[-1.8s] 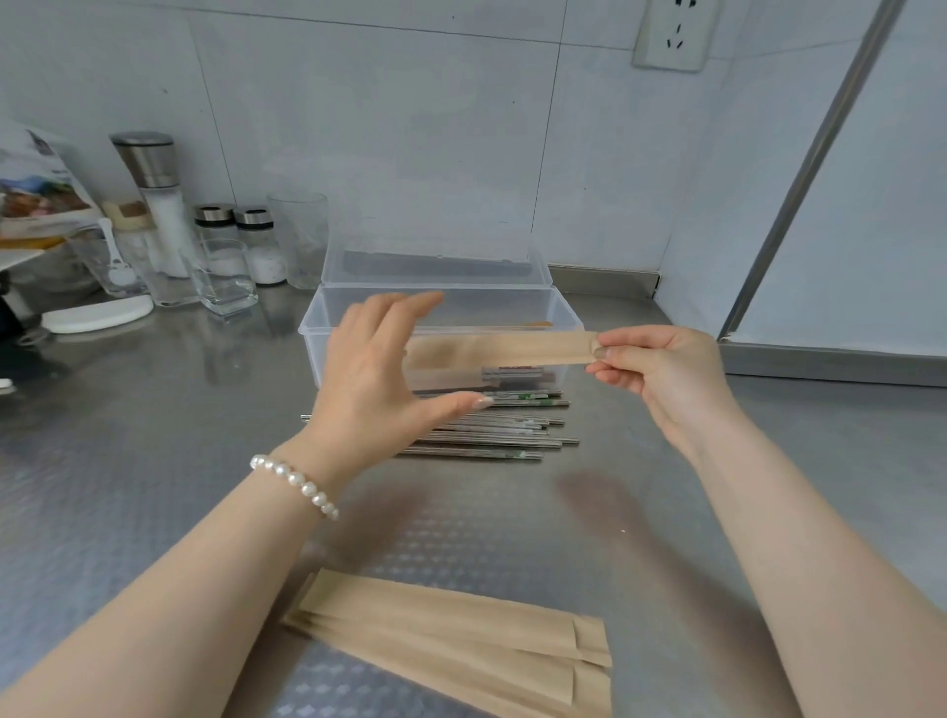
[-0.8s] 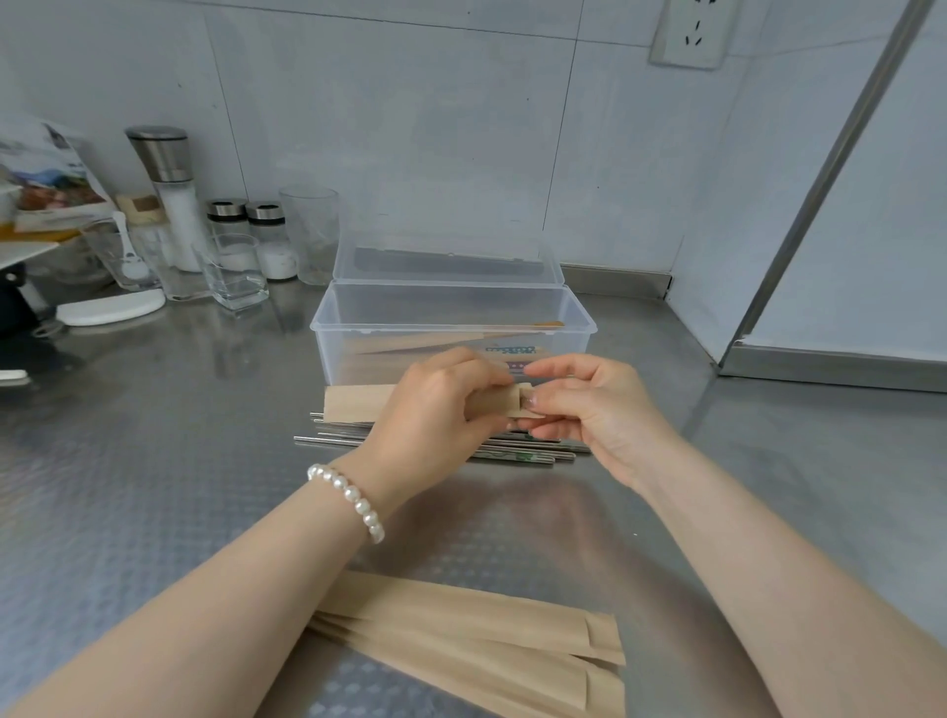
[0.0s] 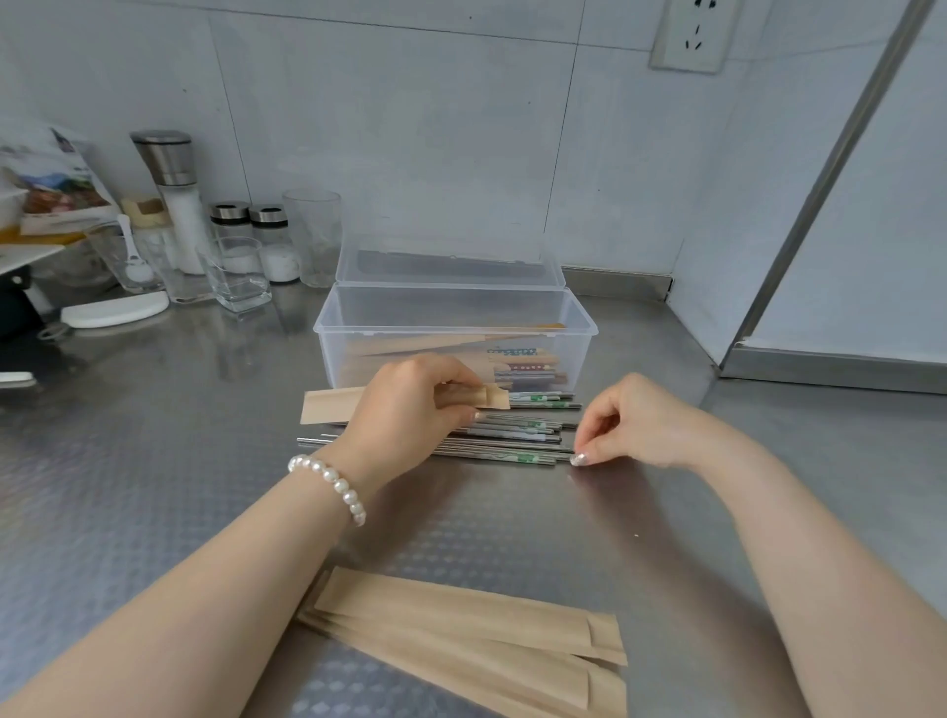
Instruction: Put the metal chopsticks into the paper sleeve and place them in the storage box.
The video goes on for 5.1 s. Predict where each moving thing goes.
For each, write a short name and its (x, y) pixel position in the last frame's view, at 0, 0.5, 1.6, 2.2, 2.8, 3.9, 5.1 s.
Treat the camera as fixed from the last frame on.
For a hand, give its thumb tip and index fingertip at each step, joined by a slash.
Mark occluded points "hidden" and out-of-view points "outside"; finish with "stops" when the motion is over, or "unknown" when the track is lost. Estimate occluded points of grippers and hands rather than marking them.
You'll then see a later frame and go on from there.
metal chopstick: hidden hidden (623, 358) (608, 363) (482, 398) (454, 403) (454, 397)
metal chopstick: hidden hidden (467, 445) (467, 445) (467, 445) (461, 440) (506, 381)
right hand: (572, 464)/(577, 457) (554, 445)/(564, 442) (752, 321)/(749, 316) (726, 322)/(727, 317) (576, 380)/(588, 382) (558, 444)/(568, 443) (606, 344)/(599, 360)

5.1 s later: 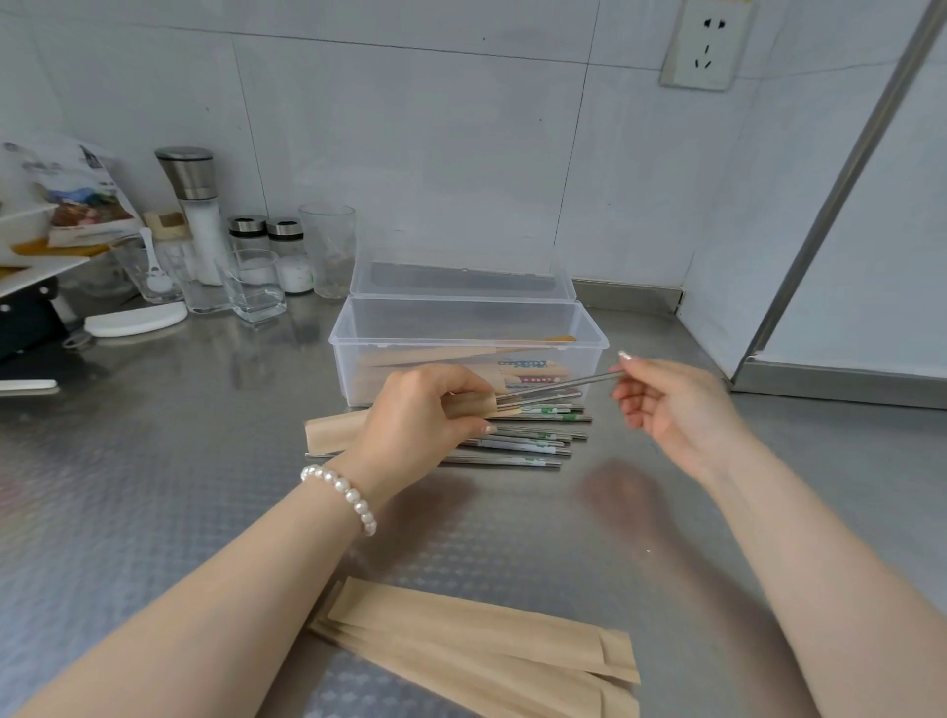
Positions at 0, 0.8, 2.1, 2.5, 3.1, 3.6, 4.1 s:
brown paper sleeve: (410, 420) (458, 375) (437, 325) (445, 350) hidden hidden hidden
brown paper sleeve: (482, 626) (482, 626) (482, 626) (482, 626) (482, 626) (486, 620) (468, 477)
brown paper sleeve: (479, 669) (479, 669) (479, 669) (479, 669) (479, 669) (483, 676) (470, 513)
metal chopstick: (466, 409) (505, 378) (473, 327) hidden hidden hidden hidden
metal chopstick: (518, 394) (505, 373) (471, 320) hidden hidden hidden hidden
left hand: (491, 423)/(488, 389) (415, 301)/(410, 346) (333, 288)/(386, 320) (346, 291)/(400, 323) (510, 503)/(501, 474) (514, 699)/(560, 583) (517, 537)/(512, 466)
right hand: (618, 357)/(610, 373) (620, 349)/(624, 387) (557, 271)/(529, 293) (517, 275)/(520, 307) (555, 398)/(557, 393) (541, 460)/(548, 451) (532, 450)/(545, 469)

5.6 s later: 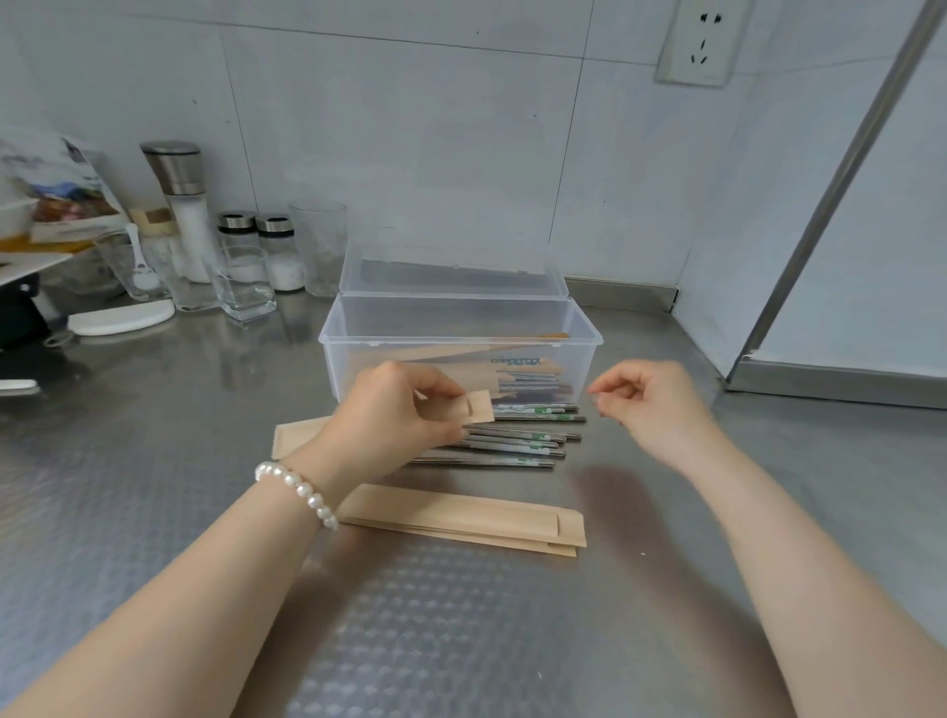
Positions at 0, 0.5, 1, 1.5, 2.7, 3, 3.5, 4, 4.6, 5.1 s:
metal chopstick: hidden (470, 415) (471, 414) (594, 370) (457, 428) (459, 426) (452, 421) stops
metal chopstick: hidden hidden hidden hidden hidden hidden (461, 434) (607, 366) (613, 385) (602, 386)
right hand: (594, 397)/(586, 395) (576, 421)/(565, 414) (588, 412)/(586, 416) (708, 336)/(699, 351) (556, 423)/(545, 421) (555, 403)/(542, 405) (568, 434)/(561, 425) (744, 333)/(723, 348) (757, 334)/(734, 351) (738, 340)/(718, 353)

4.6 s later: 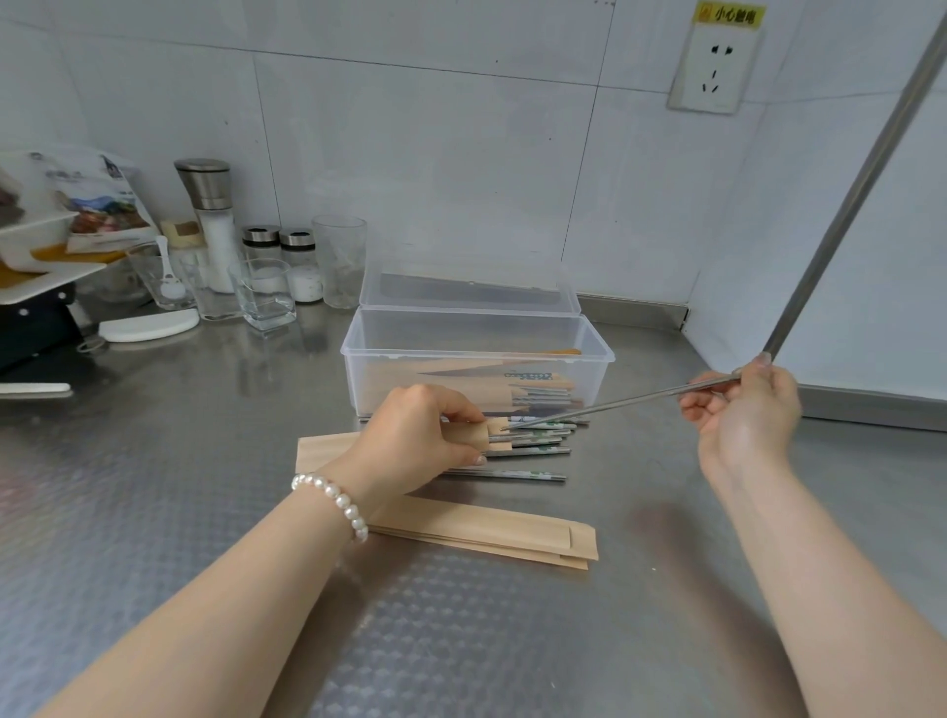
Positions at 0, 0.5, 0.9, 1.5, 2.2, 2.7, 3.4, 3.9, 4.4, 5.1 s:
brown paper sleeve: (402, 446) (404, 445) (402, 448) (408, 450) (468, 394) (476, 389) (455, 349) (454, 383) hidden hidden
brown paper sleeve: (476, 527) (476, 527) (476, 527) (476, 527) (476, 527) (476, 527) (476, 527) (476, 527) (482, 525) (462, 462)
metal chopstick: (465, 438) (466, 438) (464, 438) (469, 438) (515, 392) (516, 386) (493, 346) hidden hidden hidden
metal chopstick: (624, 401) (614, 402) (565, 404) (475, 431) (515, 387) (516, 382) (493, 341) hidden hidden hidden
left hand: (485, 453)/(484, 414) (484, 452)/(483, 413) (484, 450)/(484, 409) (491, 450)/(491, 404) (381, 309)/(429, 359) (377, 306)/(432, 342) (335, 308)/(386, 341) (389, 326)/(414, 366) (518, 566)/(530, 507) (519, 486)/(535, 448)
right hand: (767, 355)/(745, 371) (748, 360)/(728, 372) (671, 361)/(661, 378) (568, 409)/(563, 411) (626, 379)/(616, 377) (628, 371)/(616, 372) (572, 311)/(570, 318) (559, 296)/(580, 323) (537, 492)/(546, 475) (549, 457)/(554, 443)

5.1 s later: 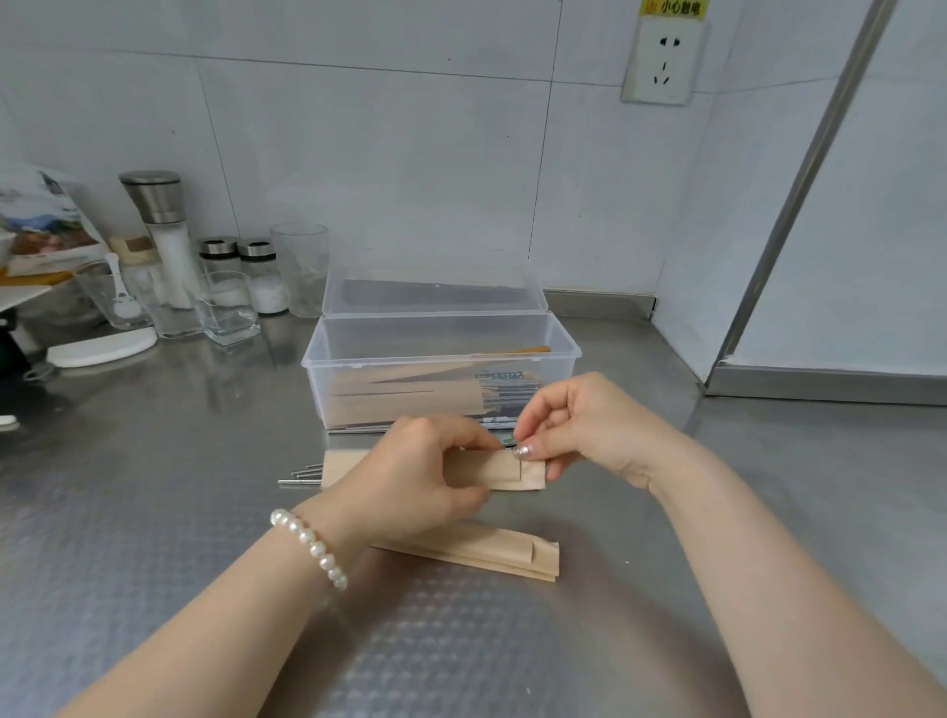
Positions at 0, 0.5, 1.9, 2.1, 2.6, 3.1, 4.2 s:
brown paper sleeve: (432, 469) (379, 433) (386, 442) (386, 443) (386, 445) (370, 437) (374, 440)
metal chopstick: (413, 482) (413, 483) (587, 385) (516, 397) (433, 435) (433, 414) (431, 420)
left hand: (489, 490)/(504, 450) (444, 433)/(442, 398) (450, 441)/(450, 412) (452, 443)/(452, 413) (458, 447)/(459, 417) (447, 434)/(445, 401) (446, 439)/(445, 406)
right hand: (519, 458)/(521, 445) (490, 493)/(502, 477) (692, 328)/(670, 349) (601, 343)/(586, 362) (518, 407)/(519, 429) (532, 433)/(534, 429) (689, 319)/(675, 343)

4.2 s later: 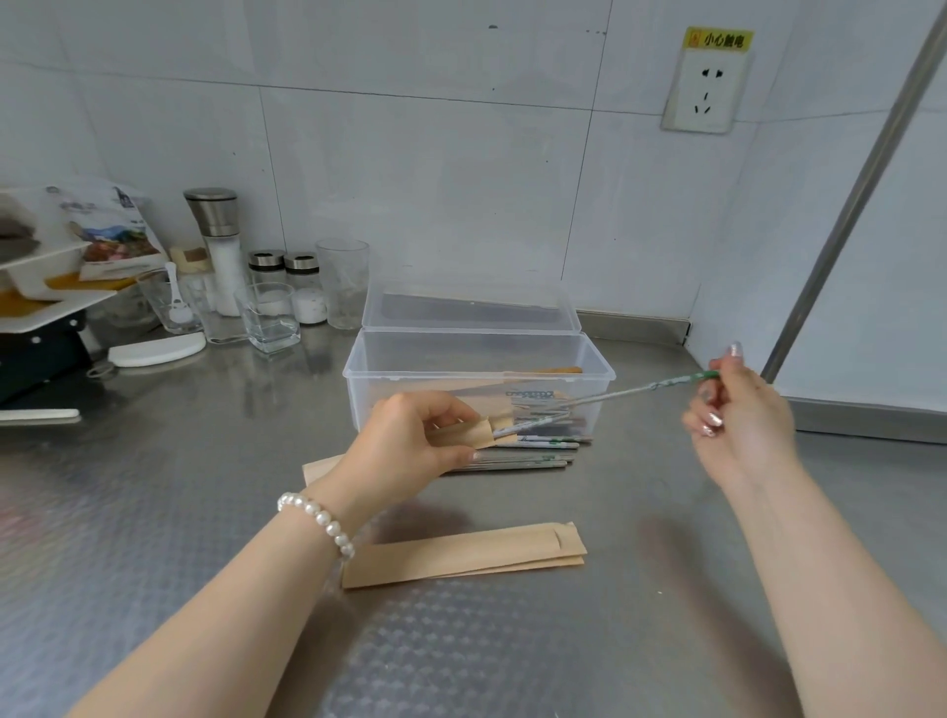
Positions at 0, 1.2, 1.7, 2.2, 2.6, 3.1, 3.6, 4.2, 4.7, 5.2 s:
brown paper sleeve: (408, 452) (410, 457) (411, 457) (462, 420) (469, 423) (483, 327) (447, 363) (454, 404) hidden hidden
brown paper sleeve: (463, 552) (463, 552) (463, 552) (463, 552) (463, 552) (463, 552) (463, 552) (463, 552) (464, 554) (461, 483)
metal chopstick: (466, 435) (469, 444) (467, 446) (503, 417) (499, 425) (521, 336) (470, 362) hidden hidden hidden
metal chopstick: (610, 395) (476, 433) (470, 439) (503, 411) (499, 419) (521, 331) (470, 357) hidden hidden hidden
left hand: (478, 455)/(480, 422) (484, 459)/(482, 422) (482, 461)/(483, 424) (402, 334)/(414, 384) (364, 327)/(423, 370) (316, 327)/(373, 346) (319, 329)/(373, 346) (458, 390)/(449, 400) (517, 586)/(514, 527) (524, 530)/(518, 464)
right hand: (729, 347)/(714, 370) (575, 386)/(562, 394) (550, 406)/(540, 414) (602, 382)/(588, 398) (610, 370)/(566, 386) (619, 293)/(602, 320) (527, 298)/(521, 339) (580, 328)/(570, 354) (567, 555)/(566, 524) (551, 475)/(563, 479)

